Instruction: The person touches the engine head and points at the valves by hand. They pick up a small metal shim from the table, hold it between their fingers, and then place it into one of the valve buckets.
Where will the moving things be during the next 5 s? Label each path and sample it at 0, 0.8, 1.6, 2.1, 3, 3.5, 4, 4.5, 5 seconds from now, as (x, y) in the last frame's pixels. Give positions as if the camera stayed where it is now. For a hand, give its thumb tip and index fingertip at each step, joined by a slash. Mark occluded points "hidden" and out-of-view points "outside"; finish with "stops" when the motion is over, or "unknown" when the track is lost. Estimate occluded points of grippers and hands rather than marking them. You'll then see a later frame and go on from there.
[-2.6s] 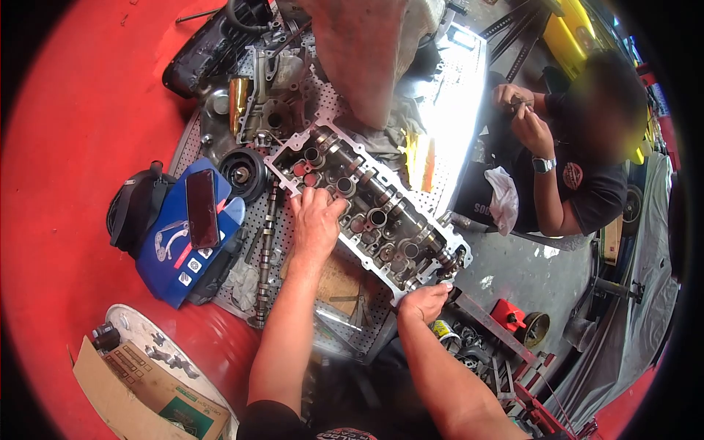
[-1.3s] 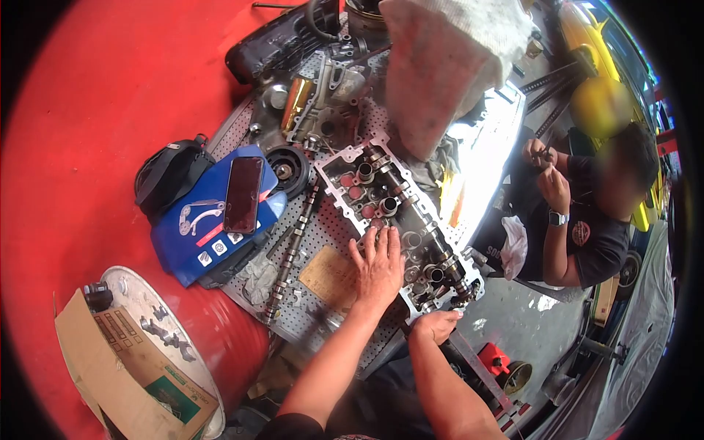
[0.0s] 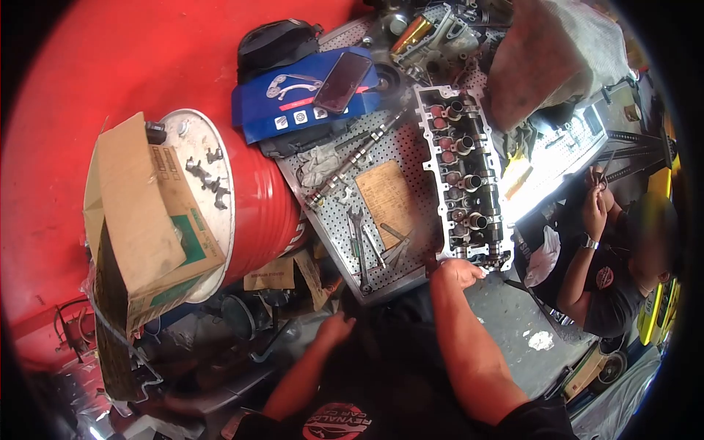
left hand: (354, 320)/(343, 316) (304, 203)/(308, 202) (297, 186)/(301, 187) (299, 215)/(293, 209) (320, 321)/(324, 318) (351, 317)/(351, 313) (362, 322)/(358, 316) (343, 305)/(336, 288) (345, 277)/(338, 266)
right hand: (484, 260)/(466, 262) (443, 345)/(442, 345) (438, 323)/(441, 323) (426, 333)/(413, 330) (427, 331)/(430, 328) (449, 330)/(451, 326) (462, 327)/(464, 321) unknown

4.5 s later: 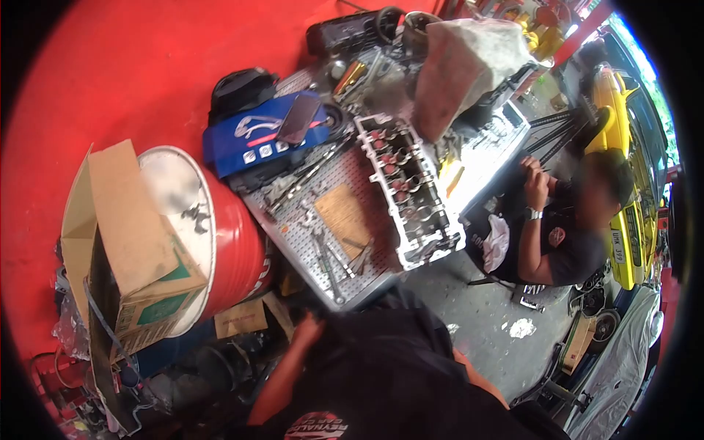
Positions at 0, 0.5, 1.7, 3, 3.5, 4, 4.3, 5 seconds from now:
left hand: (321, 324)/(311, 310) (319, 290)/(311, 282) (316, 296)/(304, 266) (323, 298)/(306, 266) (272, 245)/(281, 254) (266, 250)/(282, 261) stops

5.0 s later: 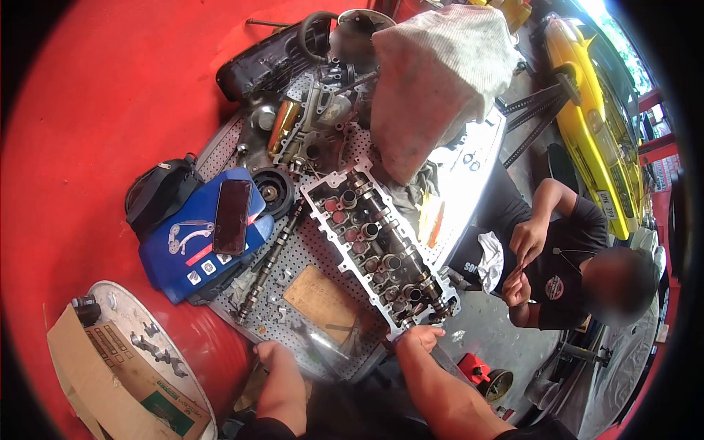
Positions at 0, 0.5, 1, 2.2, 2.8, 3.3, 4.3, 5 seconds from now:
shiny gold metal shim: hidden hidden hidden (485, 343) (391, 405) (400, 383) (396, 357) (381, 347)
dark round metal shim: hidden hidden hidden hidden hidden (375, 386) (361, 364) (374, 350)
left hand: (254, 348)/(270, 354) (252, 350)/(267, 352) (274, 359)/(276, 359) (296, 384)/(295, 379) (382, 410)/(382, 397) (369, 389)/(370, 386) (355, 366)/(352, 360) (373, 353)/(371, 347)
right hand: (440, 322)/(416, 330) (440, 323)/(415, 330) (453, 324)/(447, 325) (488, 346)/(483, 339) (397, 412)/(396, 402) (405, 384)/(399, 381) (401, 352)/(399, 347) (386, 349)/(386, 343)

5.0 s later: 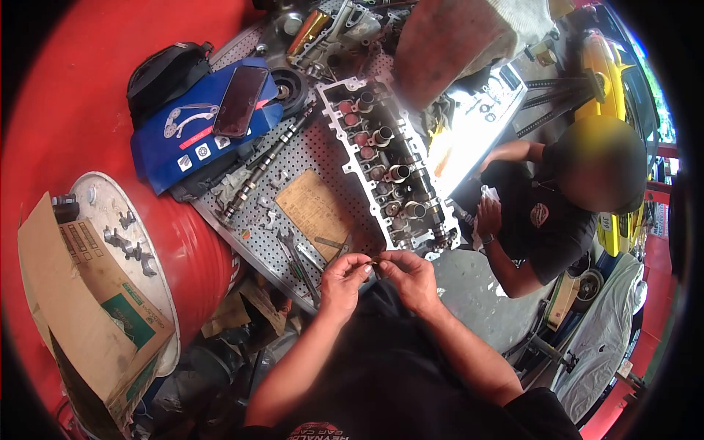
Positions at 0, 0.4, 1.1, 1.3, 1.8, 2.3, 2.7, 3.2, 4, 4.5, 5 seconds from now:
shiny gold metal shim: (377, 261) (368, 267) (365, 277) (367, 282) hidden hidden hidden (347, 297) (343, 298) (366, 314) (363, 318)
left hand: (367, 267)/(366, 260) (362, 268)/(361, 261) (353, 277)/(354, 272) (354, 279)/(355, 273) (349, 282)/(351, 273) (335, 298)/(337, 289) (332, 296)/(332, 287) (337, 296)/(338, 286) (333, 307)/(334, 294) (244, 236)/(233, 234) (242, 241)/(245, 242)
right hand: (383, 263)/(383, 257) (378, 270)/(375, 260) (378, 282)/(376, 272) (376, 284)/(377, 273) (376, 278)/(376, 270) (384, 253)/(393, 233) (377, 258)/(386, 242) (349, 301)/(349, 300) (352, 296)/(350, 302) (371, 312)/(369, 317) (369, 318)/(367, 323)

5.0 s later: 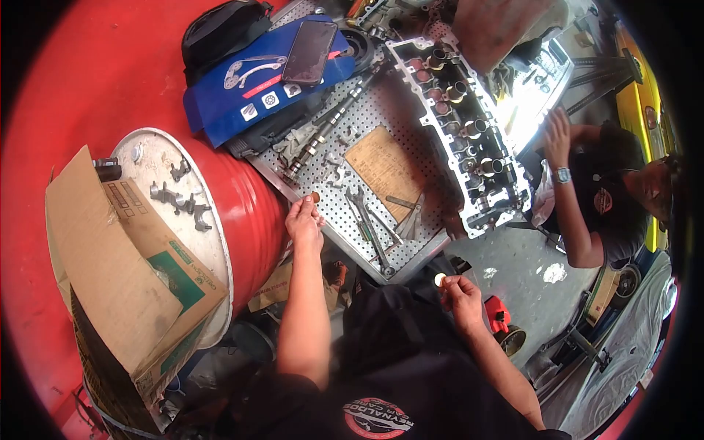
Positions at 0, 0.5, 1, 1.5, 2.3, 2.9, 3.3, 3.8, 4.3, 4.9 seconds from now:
shiny gold metal shim: (440, 279) (402, 277) (380, 271) (397, 278) (416, 283) (419, 277) (432, 279) (436, 285) (451, 281) (464, 285)
copper-toned metal shim: (313, 198) (331, 231) (372, 257) hidden hidden (401, 264) (420, 277) hidden hidden hidden
left hand: (309, 197)/(312, 198) (324, 229)/(332, 230) (371, 255)/(369, 254) (384, 271)/(388, 275) (402, 281)/(402, 285) (398, 267)/(397, 272) (422, 280)/(421, 282) (428, 289)/(429, 291) (440, 255)/(438, 228) (373, 207)/(361, 177)
right hand: (447, 279)/(443, 285) (409, 276)/(407, 280) (385, 283)/(384, 278) (403, 280)/(400, 280) (420, 288)/(419, 286) (430, 280)/(427, 277) (439, 284)/(441, 284) (438, 288)/(443, 288) (458, 283)/(463, 284) (470, 285)/(474, 286)

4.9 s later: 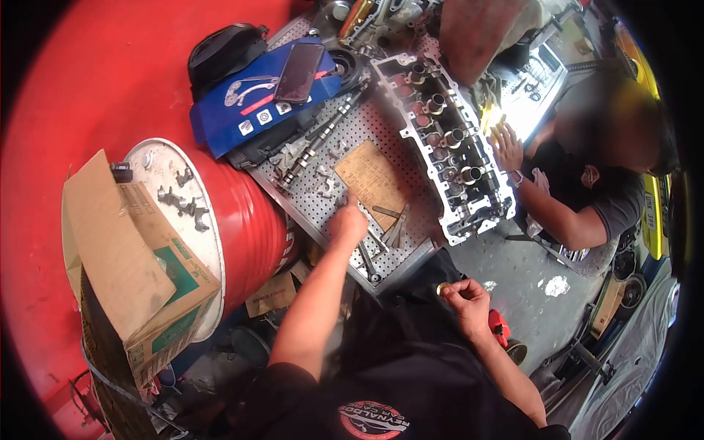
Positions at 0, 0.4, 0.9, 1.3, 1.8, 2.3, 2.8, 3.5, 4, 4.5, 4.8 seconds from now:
shiny gold metal shim: (441, 289) (451, 291) (450, 293) (448, 295) (450, 300) (448, 300) (441, 298) (429, 299) (427, 293) (433, 287) (434, 278)
left hand: (359, 215)/(348, 188) (345, 204)/(342, 179) (347, 206)/(342, 180) (347, 208)/(343, 182) (347, 217)/(347, 186) (355, 215)/(354, 188) (437, 300)/(436, 296) (418, 301)/(419, 298) (419, 297)/(419, 294) (426, 289)/(426, 285) (429, 280)/(429, 278)
right hand: (447, 289)/(452, 291) (456, 293)/(459, 295) (456, 293)/(459, 297) (452, 296)/(456, 299) (454, 300)/(457, 303) (453, 301)/(456, 303) (445, 299)/(445, 298) (433, 303)/(434, 298) (431, 300)/(432, 297) (436, 288)/(436, 285) (441, 283)/(440, 279)

